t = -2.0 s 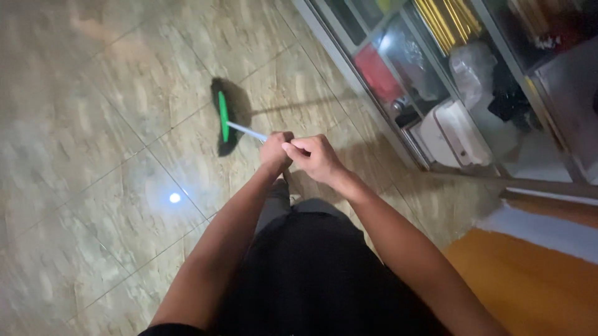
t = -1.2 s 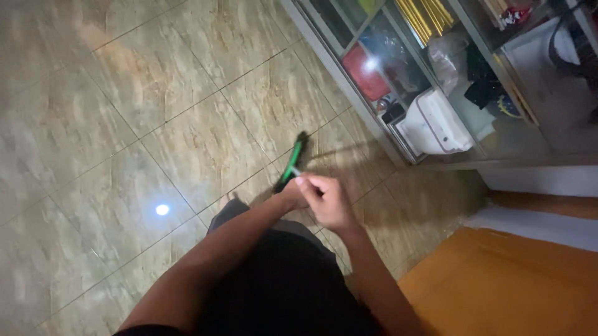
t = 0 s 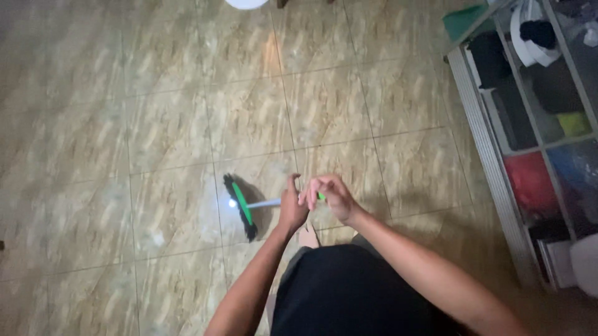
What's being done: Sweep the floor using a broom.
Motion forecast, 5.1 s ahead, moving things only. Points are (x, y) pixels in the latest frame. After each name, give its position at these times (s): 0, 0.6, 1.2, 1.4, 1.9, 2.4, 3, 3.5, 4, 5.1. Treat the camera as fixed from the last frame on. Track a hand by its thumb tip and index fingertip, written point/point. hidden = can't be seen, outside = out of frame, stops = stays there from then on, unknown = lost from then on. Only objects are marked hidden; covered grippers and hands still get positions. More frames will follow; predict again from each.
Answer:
green broom with black bristles: (246, 205) (302, 136) (232, 105) (229, 108) (257, 76) (145, 86) (230, 46) outside outside outside
left hand: (305, 196)/(297, 175) (349, 160)/(351, 148) (284, 129)/(282, 121) (286, 136)/(281, 130) (310, 97)/(305, 95) (205, 99)/(207, 96) (271, 82)/(270, 77) (233, 23)/(230, 24) (254, 29)/(252, 25) outside
right hand: (316, 182)/(315, 203) (323, 141)/(329, 149) (267, 104)/(285, 115) (261, 104)/(277, 111) (271, 64)/(278, 82) (173, 80)/(186, 93) (218, 24)/(227, 39) outside outside outside

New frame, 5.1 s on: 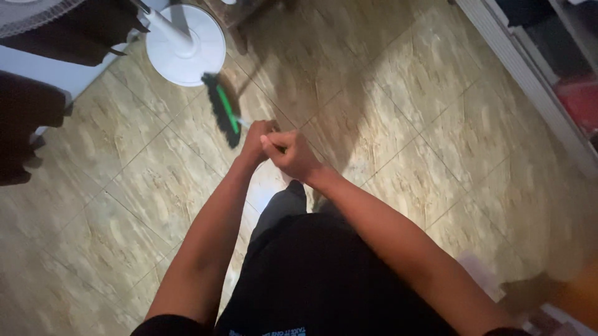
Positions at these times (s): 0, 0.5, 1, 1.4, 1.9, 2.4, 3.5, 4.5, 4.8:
green broom with black bristles: (233, 116) (350, 133) (354, 103) (303, 15) outside (315, 7) (366, 8) (351, 54) (370, 113)
left hand: (283, 140)/(276, 133) (386, 173)/(384, 167) (396, 132)/(391, 125) (350, 72)/(346, 66) (333, 43)/(337, 29) (341, 85)/(342, 82) (370, 89)/(367, 87) (334, 125)/(336, 116) (348, 174)/(348, 167)
right hand: (264, 140)/(274, 150) (401, 162)/(400, 178) (436, 131)/(429, 150) (372, 52)/(364, 68) (352, 6)/(344, 21) (377, 49)/(366, 67) (391, 49)/(381, 69) (357, 101)/(348, 119) (373, 151)/(358, 170)

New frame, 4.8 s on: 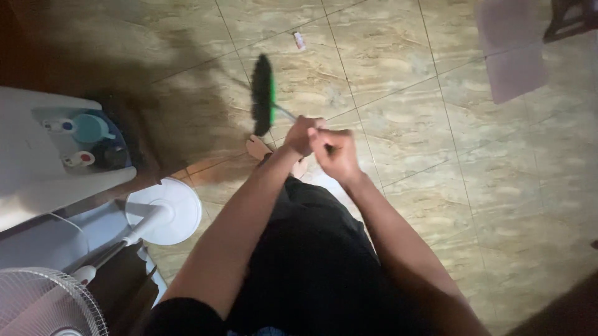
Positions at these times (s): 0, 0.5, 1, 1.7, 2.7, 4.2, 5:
green broom with black bristles: (272, 104) (228, 116) (209, 99) outside (406, 137) outside (429, 54)
left hand: (326, 139)/(319, 135) (301, 131)/(296, 124) (253, 106)/(253, 106) (331, 55)/(335, 48) (386, 174)/(390, 174) (339, 62)/(333, 56) (408, 109)/(405, 104)
right hand: (310, 132)/(323, 152) (303, 137)/(309, 152) (220, 107)/(242, 114) outside/(365, 16) (415, 152)/(404, 163) outside/(350, 23) (435, 63)/(427, 78)

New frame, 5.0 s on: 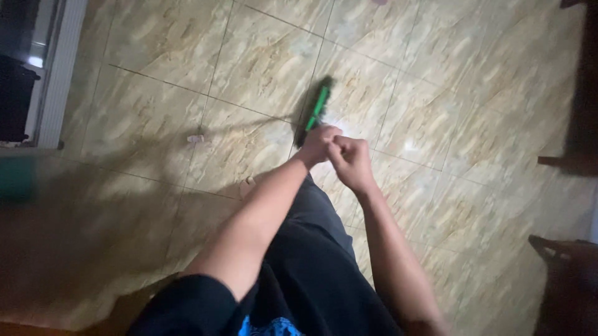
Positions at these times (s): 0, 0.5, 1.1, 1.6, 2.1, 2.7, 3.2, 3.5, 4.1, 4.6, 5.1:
green broom with black bristles: (317, 114) (285, 76) (439, 75) (342, 68) (479, 92) (462, 28) outside outside outside outside outside
left hand: (342, 145)/(336, 141) (352, 105)/(341, 113) (444, 126)/(434, 126) (380, 110)/(371, 111) (486, 148)/(476, 153) (447, 82)/(446, 79) (478, 8)/(470, 14) outside/(523, 1) outside outside outside
right hand: (331, 143)/(336, 154) (379, 97)/(393, 110) (467, 89)/(474, 109) (426, 89)/(425, 112) (565, 124)/(546, 146) (491, 54)/(498, 71) outside outside outside outside outside

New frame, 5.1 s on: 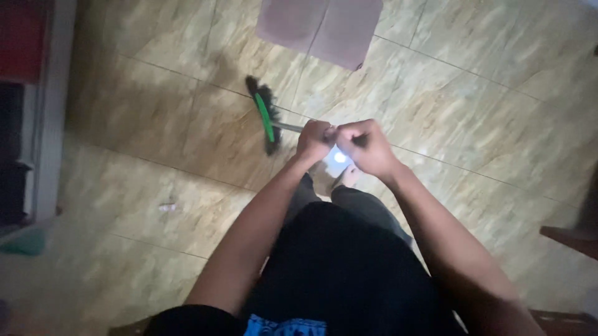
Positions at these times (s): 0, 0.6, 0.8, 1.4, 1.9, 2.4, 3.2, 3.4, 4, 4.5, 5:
green broom with black bristles: (269, 122) (513, 129) (558, 141) (498, 128) (337, 150) (285, 174) (210, 170) (253, 109) (230, 129) (270, 57) (235, 91)
left hand: (336, 136)/(330, 136) (527, 182)/(508, 181) (536, 198)/(530, 187) (479, 170)/(467, 166) (365, 176)/(357, 169) (350, 177)/(349, 174) (310, 132)/(305, 127) (352, 92)/(343, 89) (300, 110)/(293, 111) (366, 41)/(350, 57) (318, 69)/(311, 81)
right hand: (331, 139)/(344, 150) (564, 181)/(554, 205) (551, 188)/(551, 208) (492, 172)/(500, 190) (373, 186)/(385, 199) (350, 205)/(357, 224) (320, 107)/(330, 133) (360, 45)/(377, 80) (298, 87)/(318, 100) (376, 1)/(387, 38) (325, 52)/(342, 69)

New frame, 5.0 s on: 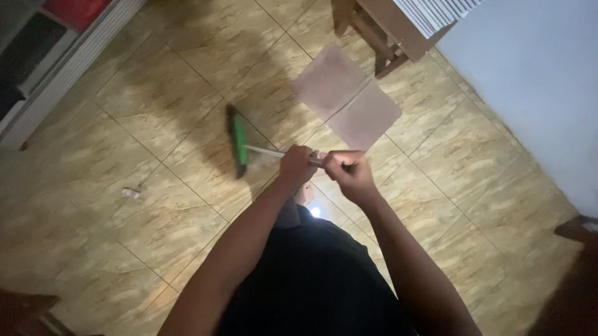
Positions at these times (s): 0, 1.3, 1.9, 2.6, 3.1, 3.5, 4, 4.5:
green broom with black bristles: (243, 146) (279, 18) (229, 50) (230, 32) (189, 13) outside outside outside
left hand: (320, 155)/(311, 160) (357, 80)/(349, 77) (278, 88)/(269, 93) (283, 68)/(276, 68) (274, 28)/(269, 32) outside outside outside
right hand: (326, 159)/(333, 177) (346, 4)/(341, 35) (241, 66)/(260, 76) (246, 32)/(261, 47) outside outside outside outside

